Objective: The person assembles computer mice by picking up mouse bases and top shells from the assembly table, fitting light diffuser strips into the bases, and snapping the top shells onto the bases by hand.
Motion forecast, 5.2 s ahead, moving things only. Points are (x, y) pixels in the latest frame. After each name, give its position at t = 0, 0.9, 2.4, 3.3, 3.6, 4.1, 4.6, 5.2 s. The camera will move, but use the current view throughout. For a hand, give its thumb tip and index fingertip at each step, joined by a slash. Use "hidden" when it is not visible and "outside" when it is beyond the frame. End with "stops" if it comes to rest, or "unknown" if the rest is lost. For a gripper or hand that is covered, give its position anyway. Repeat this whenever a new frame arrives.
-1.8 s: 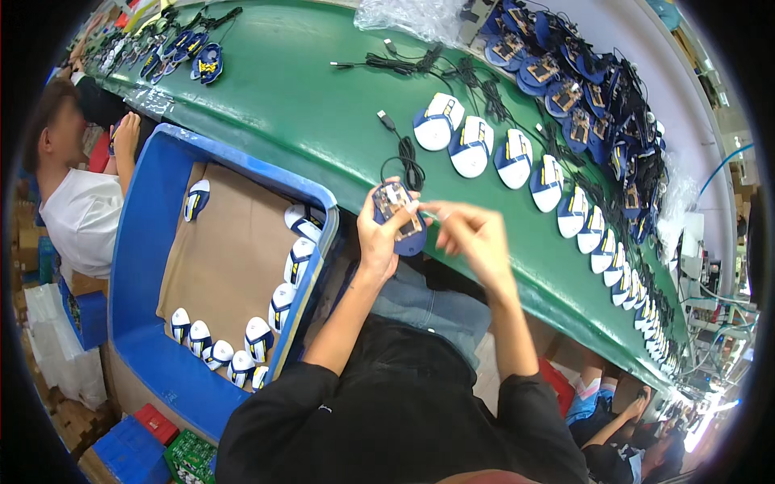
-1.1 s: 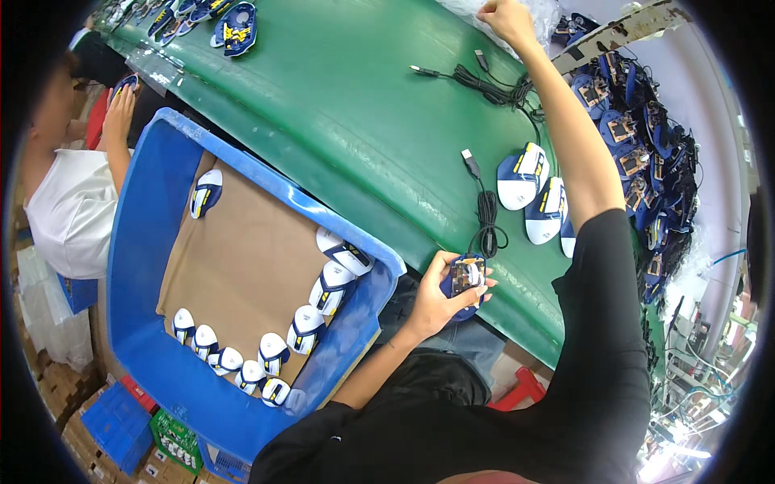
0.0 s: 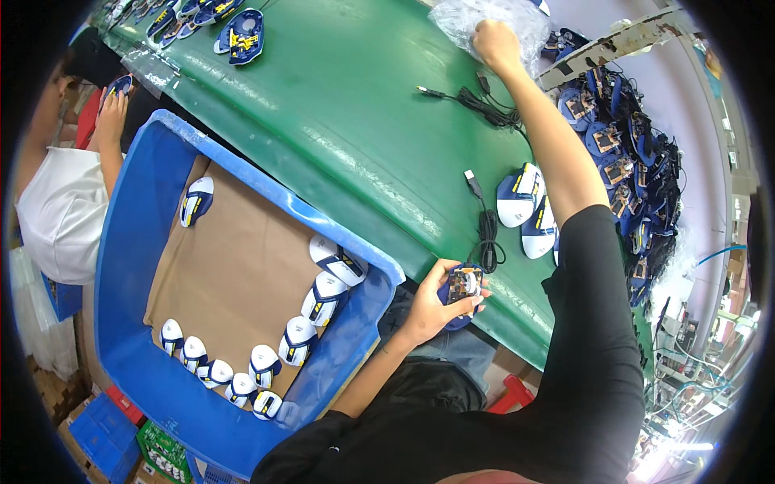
blue wired mouse base with circuit board: (461, 292) (477, 283) (476, 290) (471, 291) (486, 293) (476, 284) (492, 287) (488, 292)
clear curved light diffuser strip: hidden (568, 122) (505, 300) (492, 307) (503, 314) (498, 313) (500, 310) (490, 317)
left hand: (480, 298)/(471, 273) (483, 293)/(484, 254) (490, 299)/(481, 268) (483, 305)/(481, 272) (490, 296)/(494, 265) (479, 287)/(478, 257) (495, 309)/(486, 251) (489, 332)/(477, 243)
right hand: (477, 35)/(479, 28) (593, 132)/(591, 127) (500, 314)/(515, 304) (497, 302)/(499, 293) (512, 315)/(512, 304) (506, 325)/(510, 310) (503, 319)/(511, 306) (502, 317)/(499, 301)

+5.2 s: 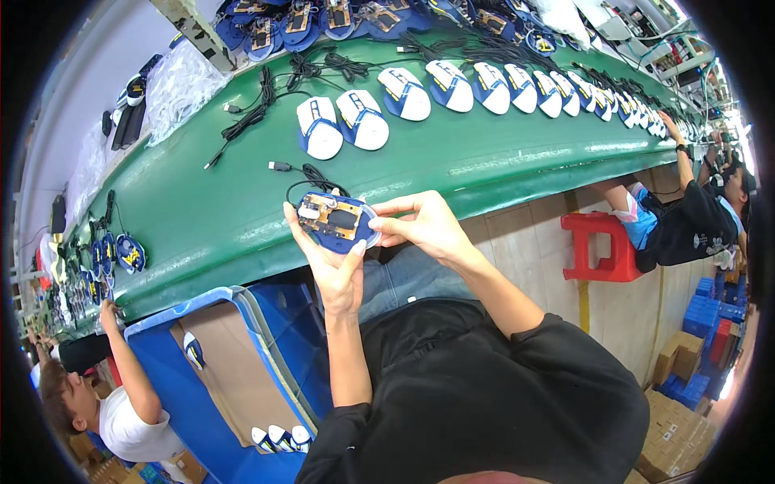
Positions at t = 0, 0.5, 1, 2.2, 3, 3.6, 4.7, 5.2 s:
blue wired mouse base with circuit board: (335, 221) (342, 213) (339, 221) (297, 217) (317, 209) (315, 224) (188, 200) (270, 213)
clear curved light diffuser strip: (373, 230) (379, 225) (372, 243) (320, 239) (336, 234) (327, 256) (218, 231) hidden
white and blue mouse top shell: hidden hidden hidden (548, 50) (185, 123) (191, 119) (315, 181) (240, 222)
left hand: (370, 245)/(293, 204) (372, 238)/(300, 192) (364, 249)/(297, 191) (317, 240)/(284, 211) (324, 241)/(296, 206) (312, 250)/(300, 202) (155, 211)/(167, 169) (240, 221)/(254, 191)
right hand: (377, 219)/(371, 209) (382, 221)/(380, 204) (372, 220)/(370, 219) (542, 38)/(563, 52) (201, 129)/(206, 100) (219, 114)/(223, 86) (361, 142)/(316, 148) (262, 228)/(249, 194)

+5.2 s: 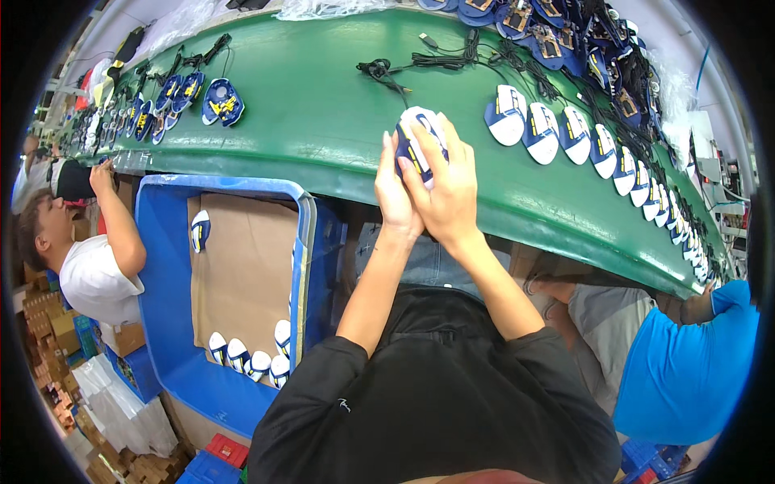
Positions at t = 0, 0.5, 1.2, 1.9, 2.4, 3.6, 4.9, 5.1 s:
blue wired mouse base with circuit board: (418, 151) (403, 166) (415, 121) (453, 121) (458, 123) hidden hidden hidden
white and blue mouse top shell: (421, 144) (405, 158) (420, 117) (461, 118) (476, 124) stops
left hand: (383, 139)/(411, 122) (388, 152)/(402, 128) (367, 139)/(402, 128) (407, 157)/(410, 146) (413, 164)/(417, 155) (568, 76)/(564, 60) (569, 62)/(580, 45) (568, 52)/(577, 44)
right hand: (407, 160)/(419, 123) (415, 186)/(452, 143) (428, 141)/(441, 121) (442, 130)/(473, 110) (624, 129)/(637, 114) (606, 117)/(617, 113) (599, 91)/(615, 103) (600, 86)/(617, 93)

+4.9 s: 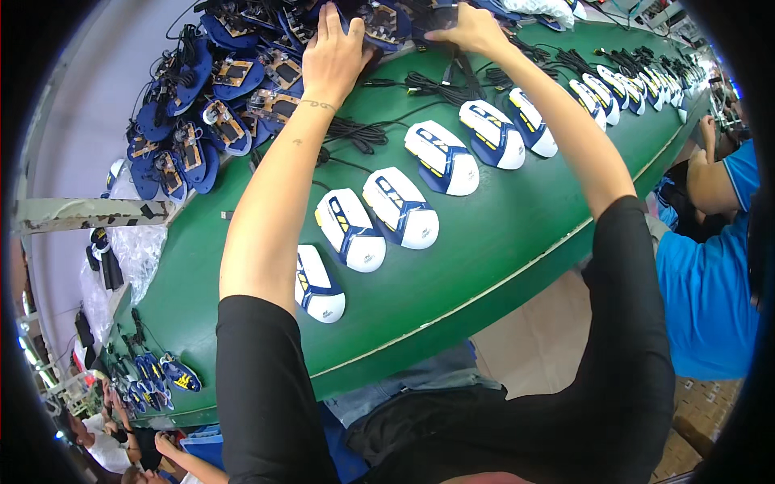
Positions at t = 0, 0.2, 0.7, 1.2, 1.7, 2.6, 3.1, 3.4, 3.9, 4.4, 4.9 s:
white and blue mouse top shell: (180, 373) (180, 373) (180, 373) (180, 373) (180, 373) (180, 373) (178, 362) (197, 352) (261, 317) (251, 288) (241, 332)
blue wired mouse base with circuit board: hidden hidden hidden hidden hidden (178, 386) (178, 386) (178, 386) (184, 342) (199, 336) (275, 398)
left hand: (367, 45)/(357, 15) (354, 36)/(352, 17) (359, 57)/(365, 20) (307, 134)/(286, 107) (306, 369)/(304, 360) (241, 379)/(228, 373) (267, 447)/(252, 443) (201, 398)/(190, 396) (187, 328)/(177, 344) (193, 321)/(185, 311) (254, 377)/(256, 362)
right hand: (435, 32)/(465, 23) (431, 23)/(457, 10) (464, 29)/(484, 28) (491, 39)/(492, 25) (478, 28)/(490, 22) (334, 342)/(324, 336) (198, 364)/(171, 330) (210, 350)/(196, 316) (285, 319)/(276, 280) (269, 290)/(271, 251) (281, 367)/(274, 365)

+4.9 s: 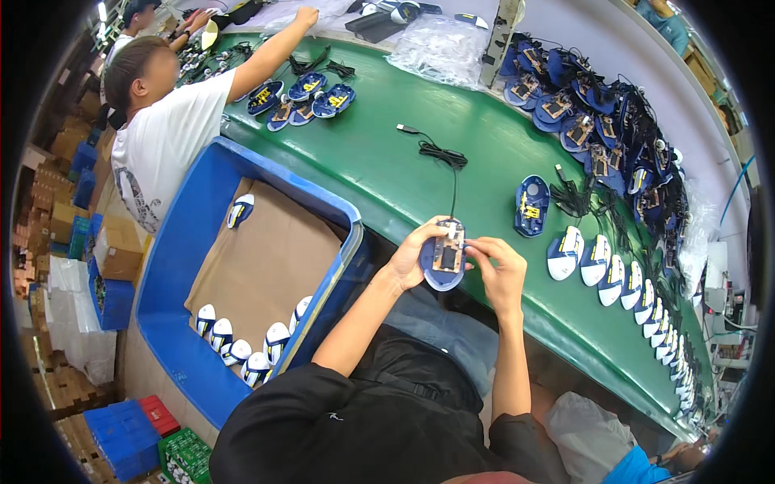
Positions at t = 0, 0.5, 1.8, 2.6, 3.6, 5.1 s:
white and blue mouse top shell: (530, 206) (530, 206) (524, 220) (487, 227) (443, 219) (462, 214)
blue wired mouse base with circuit board: (444, 253) (447, 241) (442, 235) (439, 232) (436, 225) (457, 221)
left hand: (444, 223)/(458, 221) (449, 216)/(462, 208) (451, 232)/(449, 205) (450, 229)/(446, 204) (424, 205)/(442, 193) (459, 248)/(462, 214)
right hand: (475, 247)/(476, 240) (457, 241)/(462, 243) (546, 216)/(542, 209) (492, 247)/(497, 213) (429, 236)/(457, 201) (473, 241)/(461, 231)

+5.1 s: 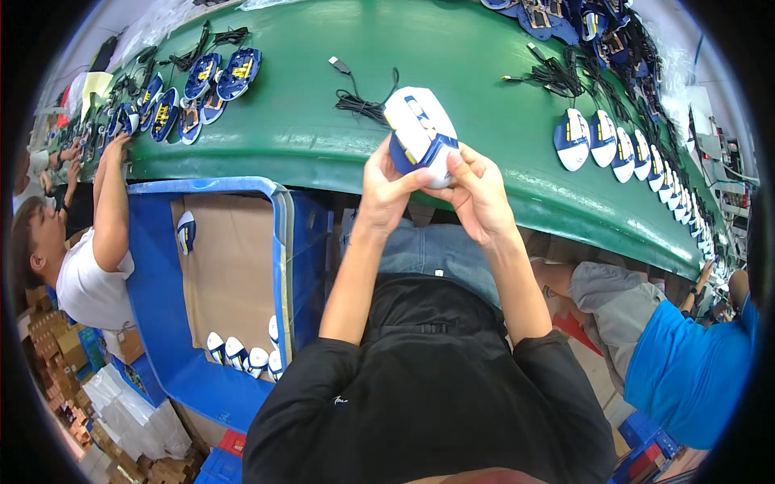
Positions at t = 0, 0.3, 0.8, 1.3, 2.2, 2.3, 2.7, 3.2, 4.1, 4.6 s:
white and blue mouse top shell: (421, 134) (425, 139) (458, 65) (525, 124) (538, 121) (538, 121) hidden hidden hidden hidden
blue wired mouse base with circuit board: (418, 142) (423, 144) (448, 70) (522, 127) hidden hidden hidden hidden hidden hidden
white and blue mouse top shell: (239, 73) (239, 73) (239, 73) (239, 73) (251, 67) (276, 51) (486, 89) (486, 97) stops
blue wired mouse base with circuit board: (212, 105) (212, 105) (212, 105) (212, 105) (212, 105) (212, 105) (261, 88) (316, 99) (357, 150) (349, 152)
left hand: (432, 173)/(420, 126) (433, 168)/(423, 136) (431, 157)/(429, 137) (429, 163)/(433, 148) (313, 135)/(296, 121) (279, 114)/(258, 106) (310, 98)/(276, 89) (340, 87)/(289, 89) (347, 117)/(366, 96) (359, 120)/(355, 99)
right hand: (447, 159)/(427, 148) (453, 155)/(434, 156) (468, 83)/(457, 90) (534, 134)/(548, 138) (270, 81)/(270, 75) (302, 52)/(302, 48) (512, 111)/(523, 128) (384, 98)/(385, 82) (397, 116)/(400, 111) (385, 142)/(380, 129)

